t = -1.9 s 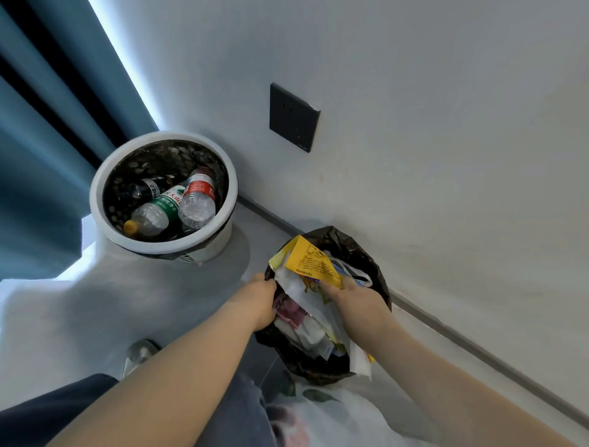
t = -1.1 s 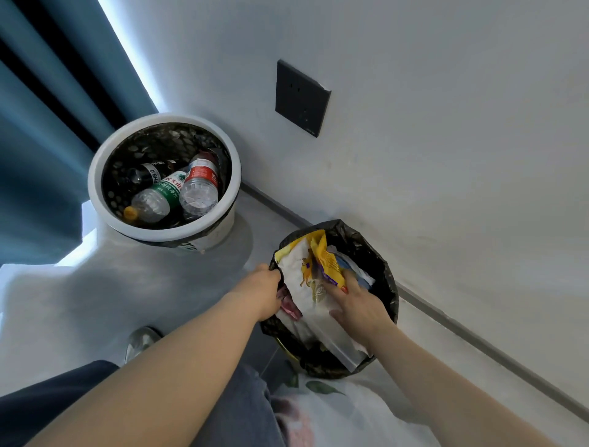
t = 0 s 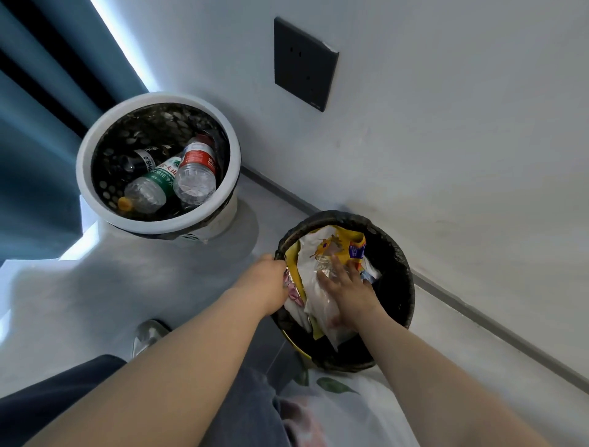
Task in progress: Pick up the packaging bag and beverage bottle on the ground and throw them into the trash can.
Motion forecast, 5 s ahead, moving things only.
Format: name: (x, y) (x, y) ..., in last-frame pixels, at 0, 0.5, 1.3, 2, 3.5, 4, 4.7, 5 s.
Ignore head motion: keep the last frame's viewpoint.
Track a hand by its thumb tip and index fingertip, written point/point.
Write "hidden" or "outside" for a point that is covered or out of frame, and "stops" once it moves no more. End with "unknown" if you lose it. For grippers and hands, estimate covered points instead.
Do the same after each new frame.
yellow and white snack bag: (326, 272) (328, 273) outside hidden hidden hidden hidden hidden
right hand: (331, 321)/(320, 268) (333, 309)/(333, 264) unknown

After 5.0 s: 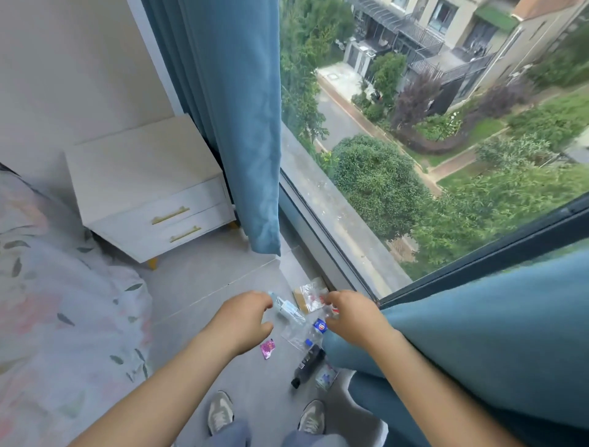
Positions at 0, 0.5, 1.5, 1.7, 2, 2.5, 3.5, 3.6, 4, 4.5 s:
clear bottle with pale blue label: (288, 310) (288, 310) (279, 312) (275, 313) (268, 307) (263, 311) stops
small purple sachet: (267, 349) (267, 349) (267, 349) (267, 349) (267, 349) (268, 348) (296, 333) stops
Pepsi bottle with blue cap: (316, 331) (316, 331) (316, 331) (313, 334) (315, 339) (315, 342) (325, 344) stops
left hand: (269, 316)/(272, 301) (275, 315)/(276, 312) (281, 318)/(282, 306) (276, 318)/(273, 305) (268, 314)/(270, 301) (267, 350)/(270, 334) (296, 334)/(295, 327) (295, 334)/(294, 327) (291, 331)/(300, 318) (288, 334)/(295, 317)
right hand: (328, 311)/(323, 296) (317, 310)/(318, 306) (312, 321)/(312, 311) (306, 326)/(304, 315) (310, 332)/(311, 326) (318, 332)/(319, 331) (328, 335)/(329, 328) (328, 334)/(328, 325) (330, 331)/(329, 323) (335, 327)/(343, 310)

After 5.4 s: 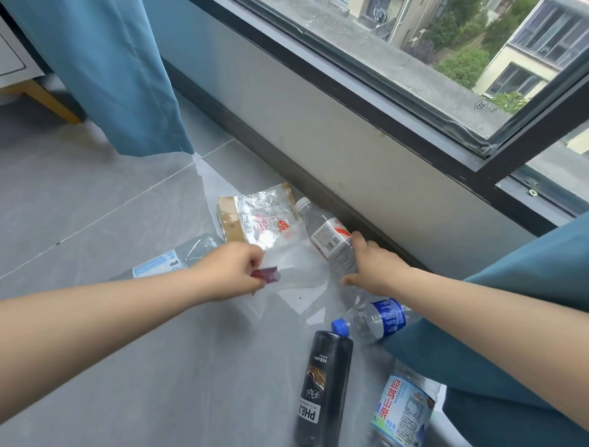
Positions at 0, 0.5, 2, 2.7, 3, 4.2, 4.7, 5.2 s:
small purple sachet: (265, 274) (262, 229) (255, 253) (183, 107) outside hidden hidden hidden
clear plastic zip bag: (287, 272) (271, 241) (269, 264) (218, 103) outside hidden hidden hidden
gold-edged wrapper with red logo: (258, 217) (271, 212) (268, 233) (161, 6) hidden hidden hidden hidden
clear bottle with red and white label: (331, 239) (329, 238) (329, 234) (338, 82) outside hidden hidden hidden
left hand: (270, 279)/(247, 272) (266, 237)/(251, 206) (253, 257)/(248, 250) (198, 135)/(180, 139) outside unknown
right hand: (340, 278)/(352, 231) (337, 277)/(353, 227) (333, 272)/(348, 242) (321, 135)/(343, 107) outside unknown

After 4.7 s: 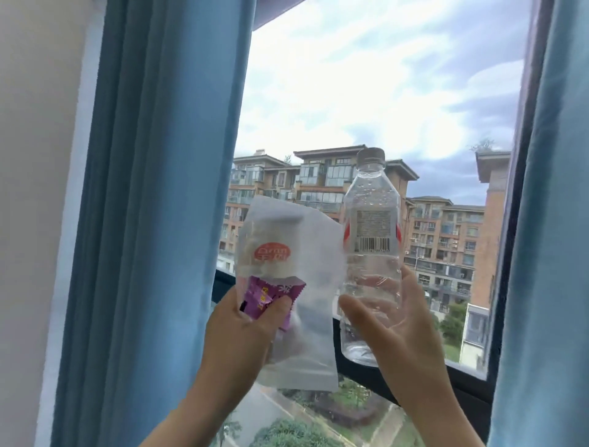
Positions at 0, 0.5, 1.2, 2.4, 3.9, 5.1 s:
small purple sachet: (270, 298) (293, 277) hidden hidden hidden hidden
clear plastic zip bag: (296, 293) (317, 275) hidden hidden hidden hidden
gold-edged wrapper with red logo: (271, 256) (302, 232) hidden hidden hidden hidden
clear bottle with red and white label: (372, 253) (393, 238) hidden hidden hidden hidden
left hand: (285, 296)/(278, 309) (311, 276)/(301, 292) unknown
right hand: (341, 309)/(375, 255) (340, 298)/(405, 241) unknown

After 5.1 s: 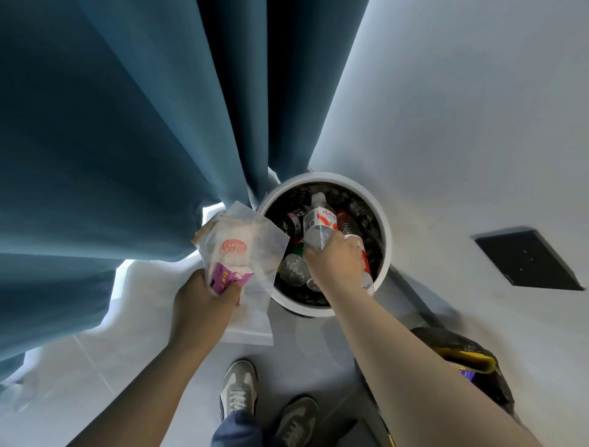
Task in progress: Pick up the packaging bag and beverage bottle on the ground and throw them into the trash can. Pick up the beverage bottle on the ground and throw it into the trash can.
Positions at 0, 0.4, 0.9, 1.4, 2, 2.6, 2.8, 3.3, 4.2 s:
small purple sachet: (229, 278) (239, 291) (337, 428) outside outside outside outside (419, 437) hidden
clear plastic zip bag: (246, 274) (256, 285) outside outside outside outside (458, 438) (429, 420) outside
gold-edged wrapper with red logo: (232, 249) (240, 261) (367, 439) outside outside outside (464, 423) (433, 409) outside
clear bottle with red and white label: (320, 232) (308, 250) stops
left hand: (241, 274)/(229, 282) (251, 285)/(240, 288) (354, 428)/(346, 436) outside outside outside/(398, 442) outside/(382, 425) (371, 444)/(363, 414) outside
right hand: (309, 245)/(334, 238) (317, 244)/(334, 229) (396, 430)/(407, 386) outside outside outside/(531, 431) (477, 437)/(489, 406) (436, 426)/(454, 396) outside

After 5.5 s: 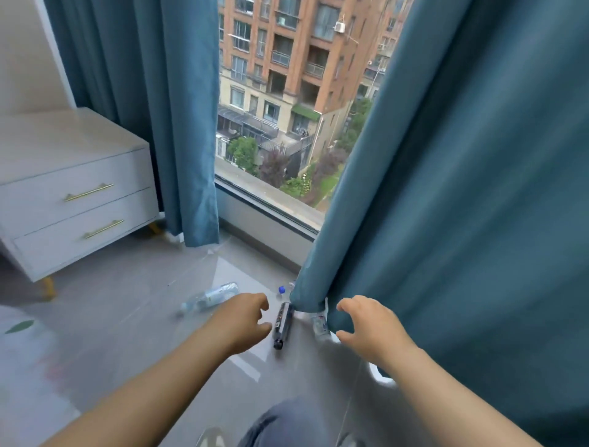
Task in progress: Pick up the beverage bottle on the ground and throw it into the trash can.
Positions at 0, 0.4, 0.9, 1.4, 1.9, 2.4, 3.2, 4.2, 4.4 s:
clear bottle with pale blue label: (212, 298) (212, 298) (212, 298) (212, 298) (213, 295) (220, 322) (271, 317) (563, 371) outside
black beverage bottle: (283, 324) (283, 324) (283, 324) (277, 316) (259, 310) (259, 310) (308, 322) outside outside
left hand: (271, 319)/(269, 304) (243, 315)/(241, 305) (234, 319)/(231, 311) (229, 330)/(225, 322) (223, 305)/(218, 287) (222, 330)/(213, 317) (274, 326)/(265, 318) (581, 397)/(548, 354) outside
right hand: (338, 321)/(339, 305) (295, 318)/(296, 310) (275, 324)/(277, 314) (263, 333)/(268, 315) (255, 328)/(250, 316) (256, 328)/(249, 317) (308, 333)/(306, 317) outside outside

